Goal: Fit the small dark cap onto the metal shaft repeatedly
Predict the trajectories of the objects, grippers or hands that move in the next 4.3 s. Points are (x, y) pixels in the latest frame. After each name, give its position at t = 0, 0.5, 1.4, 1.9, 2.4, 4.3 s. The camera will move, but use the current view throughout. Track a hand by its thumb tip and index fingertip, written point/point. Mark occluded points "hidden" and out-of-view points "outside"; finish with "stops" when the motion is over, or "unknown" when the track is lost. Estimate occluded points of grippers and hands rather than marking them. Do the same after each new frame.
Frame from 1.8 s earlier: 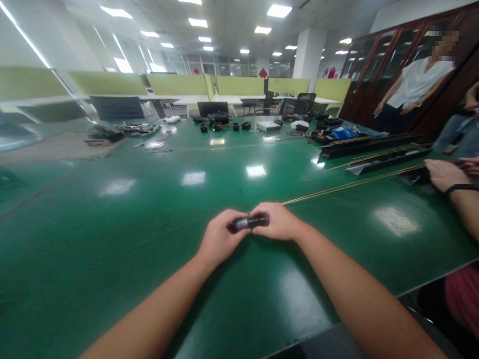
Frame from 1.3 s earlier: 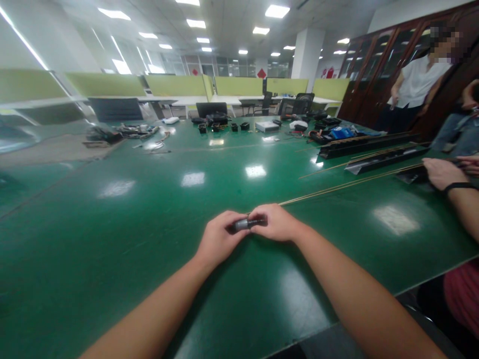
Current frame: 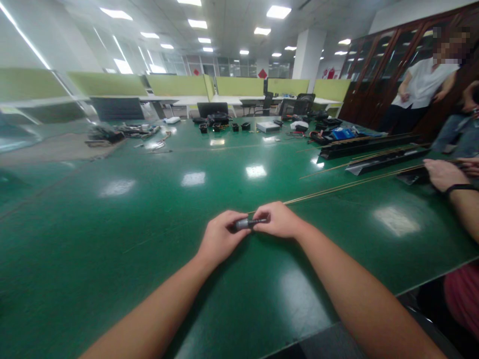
left hand: (249, 229)/(249, 218) (247, 229)/(248, 218) (247, 230)/(248, 218) (247, 230)/(247, 218) (247, 229)/(246, 217) (166, 268)/(163, 252)
right hand: (256, 229)/(253, 224) (259, 227)/(256, 223) (262, 226)/(260, 222) (263, 226)/(261, 222) (265, 225)/(262, 221) (258, 232)/(255, 228)

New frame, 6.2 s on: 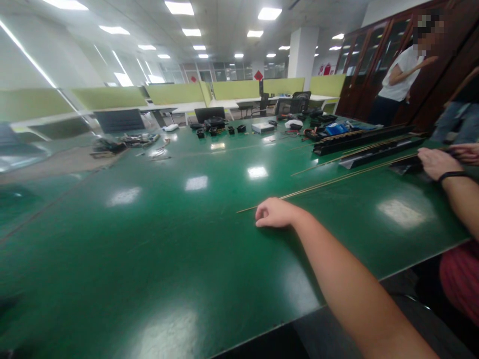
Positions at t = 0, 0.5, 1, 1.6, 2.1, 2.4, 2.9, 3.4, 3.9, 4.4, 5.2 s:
metal shaft with grey cylindrical body: hidden hidden hidden (251, 238) (243, 230) (241, 228) (243, 223) (239, 221) (236, 223) (236, 221) (232, 224)

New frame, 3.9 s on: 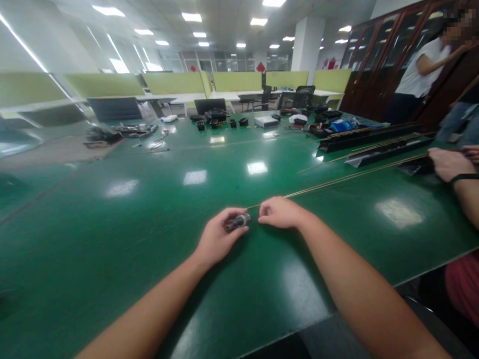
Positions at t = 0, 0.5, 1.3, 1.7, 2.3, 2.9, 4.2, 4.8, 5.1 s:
right hand: (260, 221)/(262, 220) (260, 222)/(262, 220) (257, 225)/(256, 222) (254, 228)/(247, 221) (250, 229)/(244, 224) (249, 228)/(245, 226) (252, 228)/(248, 228) stops

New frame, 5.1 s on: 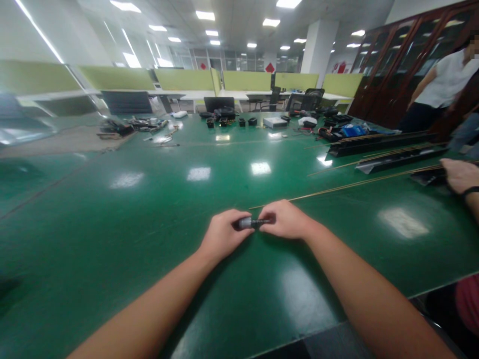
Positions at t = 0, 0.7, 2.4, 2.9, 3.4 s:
metal shaft with grey cylindrical body: (245, 222) (245, 221) (179, 218) (116, 264) outside
left hand: (251, 229)/(252, 219) (249, 227)/(250, 216) (185, 219)/(183, 216) unknown
right hand: (264, 228)/(260, 225) (264, 225)/(262, 223) (281, 231)/(279, 225) (282, 233)/(281, 228) (274, 240)/(271, 235)

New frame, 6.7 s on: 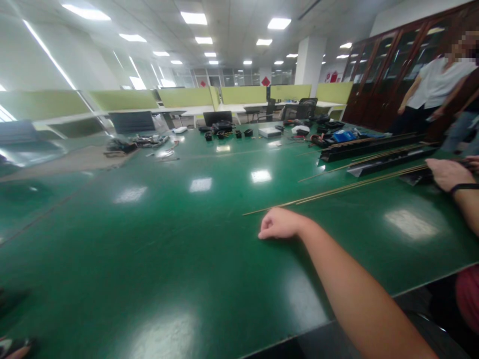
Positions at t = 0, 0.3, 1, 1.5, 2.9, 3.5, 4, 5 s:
metal shaft with grey cylindrical body: hidden (142, 240) (258, 228) (256, 226) (258, 226) (255, 223) (255, 218) (253, 218)
right hand: (261, 239)/(264, 239) (261, 240)/(264, 238) (261, 222)/(258, 223) (262, 220)/(258, 222) (261, 223)/(259, 223) stops

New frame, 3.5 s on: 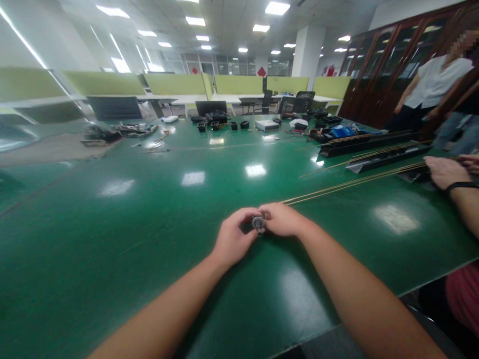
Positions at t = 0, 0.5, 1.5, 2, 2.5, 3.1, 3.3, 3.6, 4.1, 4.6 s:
metal shaft with grey cylindrical body: (258, 223) (258, 218) (255, 218) (249, 219) (227, 229) (231, 232) stops
left hand: (263, 228)/(264, 217) (265, 225)/(262, 214) (264, 224)/(263, 211) (256, 225)/(253, 215) (232, 236)/(232, 225) (237, 237)/(236, 227) stops
right hand: (262, 222)/(260, 224) (262, 222)/(257, 223) (263, 224)/(258, 224) (262, 232)/(257, 223) (255, 236)/(251, 223) (248, 239)/(242, 226) (248, 237)/(241, 227) (246, 237)/(241, 231) stops

